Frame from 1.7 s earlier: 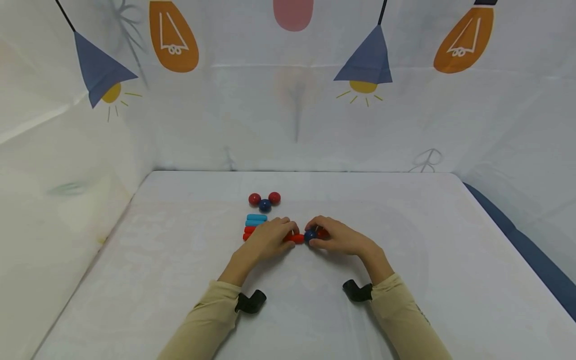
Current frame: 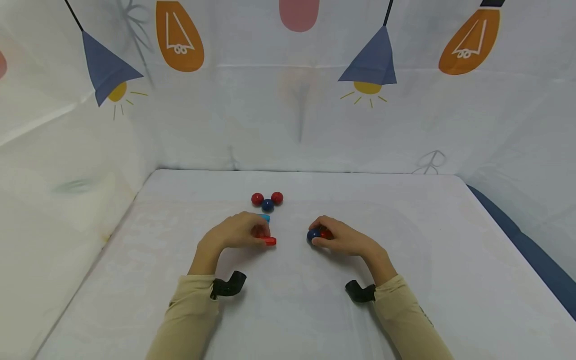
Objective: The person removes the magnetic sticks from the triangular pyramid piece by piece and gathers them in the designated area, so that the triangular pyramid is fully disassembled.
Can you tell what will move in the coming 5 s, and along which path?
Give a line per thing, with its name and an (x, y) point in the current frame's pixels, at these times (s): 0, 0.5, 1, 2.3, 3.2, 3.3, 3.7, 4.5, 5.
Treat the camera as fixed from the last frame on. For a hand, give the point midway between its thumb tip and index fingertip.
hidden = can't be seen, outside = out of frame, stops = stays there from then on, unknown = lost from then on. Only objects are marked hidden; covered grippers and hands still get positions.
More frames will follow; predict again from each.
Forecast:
red magnetic stick: (267, 241) (261, 245) stops
dark blue magnetic ball: (312, 237) (313, 237) (313, 237) (307, 234) (312, 230) (314, 230) (304, 215) (294, 199) (292, 200)
left hand: (267, 245) (257, 247) (251, 245) (311, 237) (316, 235) (317, 234) (305, 216) (295, 200) (294, 200)
right hand: (313, 239) (313, 239) (313, 239) (319, 246) (323, 245) stops

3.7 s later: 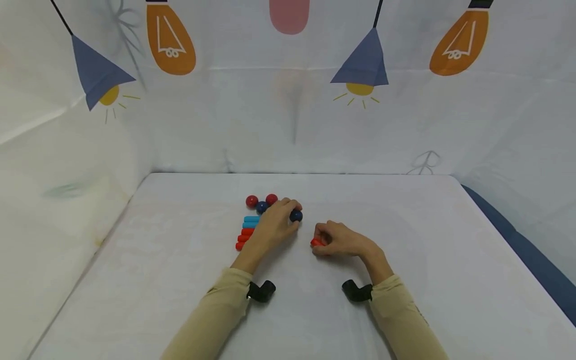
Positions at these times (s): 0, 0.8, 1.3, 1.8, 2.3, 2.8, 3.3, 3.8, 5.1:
dark blue magnetic ball: (296, 216) (287, 200) (285, 201) (284, 209) stops
red magnetic stick: (318, 243) (316, 243) (316, 243) (316, 241) (319, 238) (309, 234) (307, 235) (288, 236) (246, 254)
left hand: (299, 218) (289, 201) (288, 202) (288, 199) (298, 225) (302, 239) (303, 240) (284, 240) (234, 253)
right hand: (317, 250) (317, 250) (317, 251) (316, 249) (319, 240) (313, 239) (311, 241) (311, 246) (311, 248)

